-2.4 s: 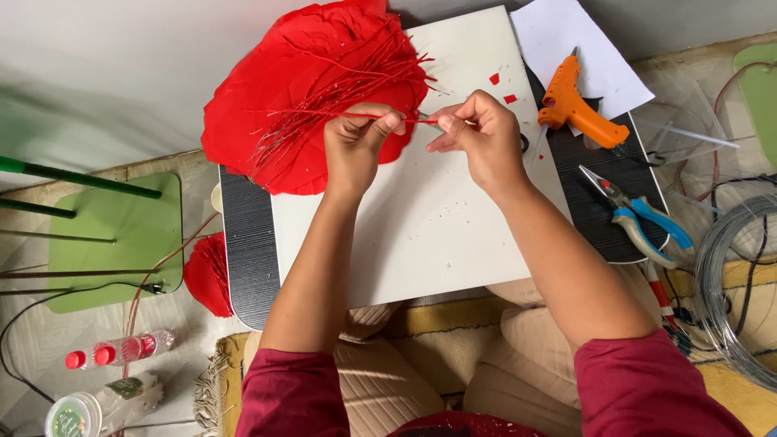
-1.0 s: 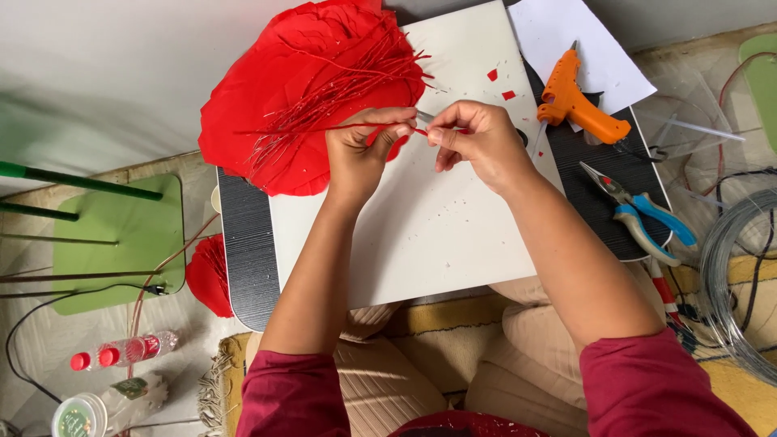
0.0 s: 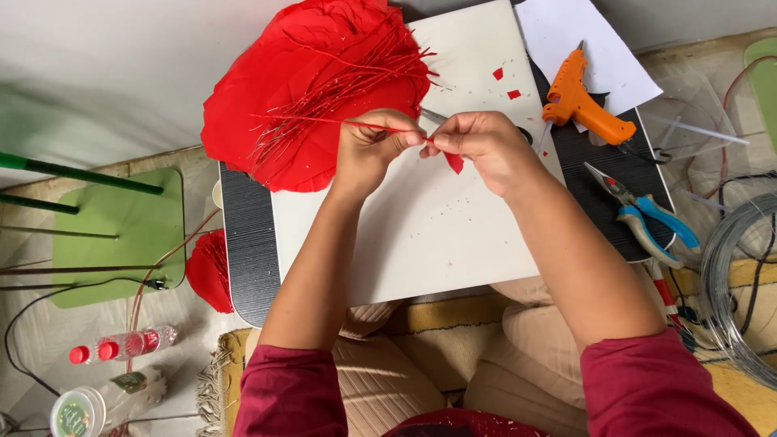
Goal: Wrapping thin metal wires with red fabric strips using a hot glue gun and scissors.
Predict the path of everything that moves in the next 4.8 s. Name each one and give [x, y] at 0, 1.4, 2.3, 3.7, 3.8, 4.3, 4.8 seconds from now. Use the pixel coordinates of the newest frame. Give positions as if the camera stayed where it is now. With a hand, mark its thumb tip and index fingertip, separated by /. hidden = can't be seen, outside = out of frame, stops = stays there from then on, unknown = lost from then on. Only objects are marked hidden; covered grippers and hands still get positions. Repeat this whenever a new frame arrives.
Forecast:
thin metal wire wrapped in red fabric: [370, 126] [393, 119] [376, 103] [367, 101] [360, 101] [373, 103] [388, 112]
red fabric strip: [452, 158] [448, 140] [418, 130] [404, 138] [398, 138] [416, 142] [422, 147]
left hand: [431, 135]/[425, 133] [431, 125]/[421, 106] [400, 104]/[394, 116] [387, 101]/[379, 116] [380, 101]/[370, 117] [392, 109]/[378, 121] [406, 121]/[396, 123]
right hand: [434, 142]/[429, 143] [419, 139]/[426, 137] [417, 129]/[425, 137] [422, 142]/[421, 149] [454, 113]/[451, 124] [443, 122]/[446, 113] [424, 134]/[425, 136]

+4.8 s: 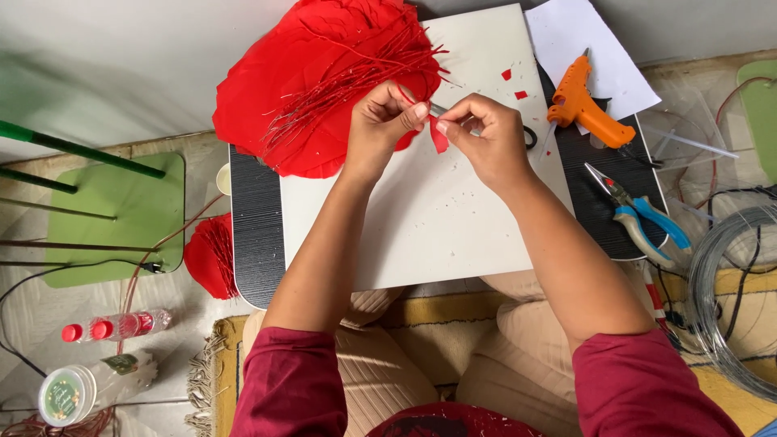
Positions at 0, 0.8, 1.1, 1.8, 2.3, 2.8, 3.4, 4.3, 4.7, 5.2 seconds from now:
thin metal wire wrapped in red fabric: [408, 100] [400, 92] [403, 94] [400, 93] [420, 96] [415, 98] [433, 126] [423, 122] [431, 129] [436, 140]
red fabric strip: [438, 135] [448, 118] [438, 117] [442, 134] [444, 131] [450, 119] [457, 111] [466, 106] [475, 116] [480, 115]
left hand: [425, 108]/[415, 110] [425, 104]/[426, 114] [426, 104]/[429, 111] [429, 105]/[429, 109] [446, 122]/[443, 118] [442, 105]/[433, 123] [430, 127]/[442, 112] [432, 121]/[436, 125] [438, 128]/[446, 132] [444, 130]/[449, 143]
right hand: [440, 123]/[441, 125] [424, 145]/[455, 102] [445, 110]/[443, 123] [450, 116]/[463, 111] [450, 119]/[447, 118] [461, 110]/[457, 114] [492, 90]/[465, 109] [502, 95]/[514, 77] [450, 119]/[451, 121] [460, 121]/[458, 123]

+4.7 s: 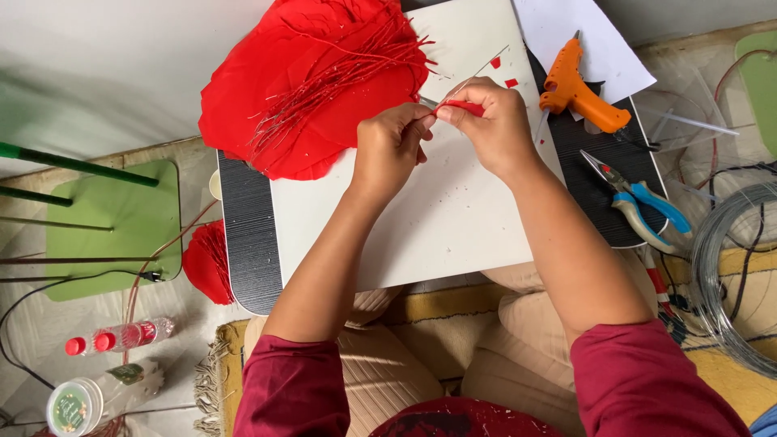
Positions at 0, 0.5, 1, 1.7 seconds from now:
thin metal wire wrapped in red fabric: [419, 123] [423, 134] [423, 122] [439, 123]
right hand: [438, 111]/[439, 113] [447, 112]/[445, 115] [453, 101]/[450, 110] [459, 99]/[463, 110]

